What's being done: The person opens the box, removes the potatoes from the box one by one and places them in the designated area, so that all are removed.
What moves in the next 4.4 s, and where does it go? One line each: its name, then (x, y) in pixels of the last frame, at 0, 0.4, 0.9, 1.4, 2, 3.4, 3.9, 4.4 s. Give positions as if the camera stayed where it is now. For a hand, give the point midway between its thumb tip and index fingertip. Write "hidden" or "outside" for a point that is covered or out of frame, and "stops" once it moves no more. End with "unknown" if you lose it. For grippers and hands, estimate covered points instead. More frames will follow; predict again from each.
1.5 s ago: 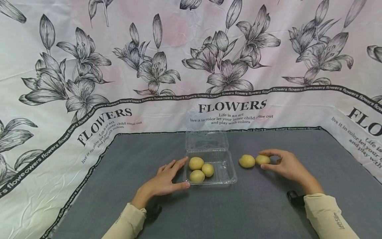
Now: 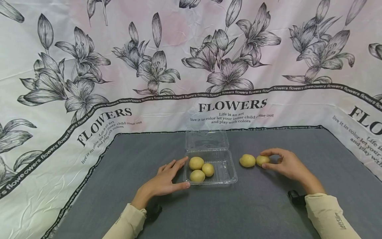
right hand: (263, 159) (264, 158) (262, 154) (255, 155) (243, 158) (218, 165) (214, 166) (211, 167)

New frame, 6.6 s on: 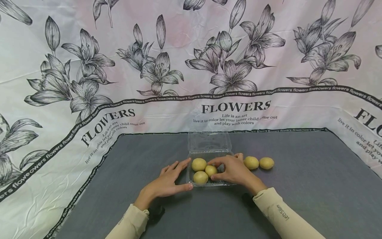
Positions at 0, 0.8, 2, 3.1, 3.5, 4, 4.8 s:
small yellow potato: (211, 171) (212, 171) (220, 167) (239, 163) (247, 164) (253, 167) (256, 172)
right hand: (212, 170) (213, 169) (222, 167) (240, 163) (248, 163) (253, 167) (257, 171)

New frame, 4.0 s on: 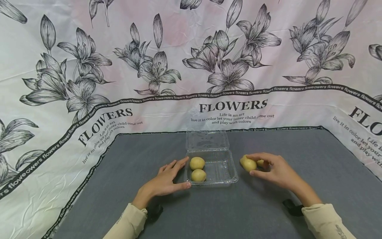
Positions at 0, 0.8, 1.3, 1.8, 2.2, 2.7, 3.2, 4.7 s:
small yellow potato: (250, 165) (254, 170) stops
right hand: (250, 165) (254, 170) (255, 171) (254, 172) (254, 172) (253, 172) (255, 171) (234, 166)

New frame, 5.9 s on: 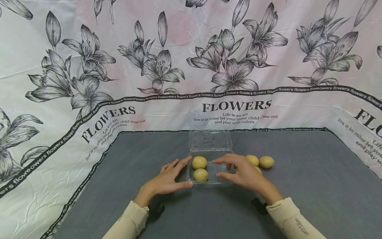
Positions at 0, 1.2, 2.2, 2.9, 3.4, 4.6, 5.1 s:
right hand: (217, 169) (208, 171) (205, 172) (203, 173) stops

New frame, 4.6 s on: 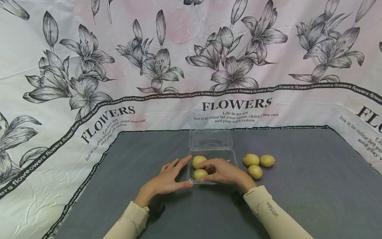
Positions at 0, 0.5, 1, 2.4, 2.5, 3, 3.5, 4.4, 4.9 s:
yellow potato: (201, 175) (200, 175) (200, 173) (202, 169) (203, 169) (208, 169) (212, 169) (220, 165) (227, 163)
right hand: (201, 173) (201, 173) (201, 171) (203, 168) (204, 168) (210, 167) (213, 168) (221, 164) (228, 162)

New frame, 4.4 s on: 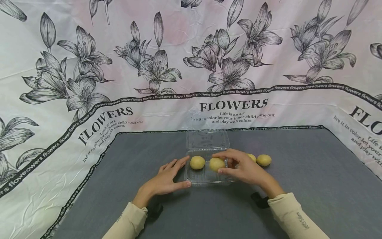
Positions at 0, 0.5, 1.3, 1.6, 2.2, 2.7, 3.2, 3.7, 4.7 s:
yellow potato: (217, 165) (224, 163) (231, 162) (235, 161) (242, 159) (250, 158) (253, 158) (258, 158) (266, 165)
right hand: (218, 164) (226, 161) (233, 161) (236, 160) (243, 158) (250, 156) (254, 155) (257, 156) (266, 162)

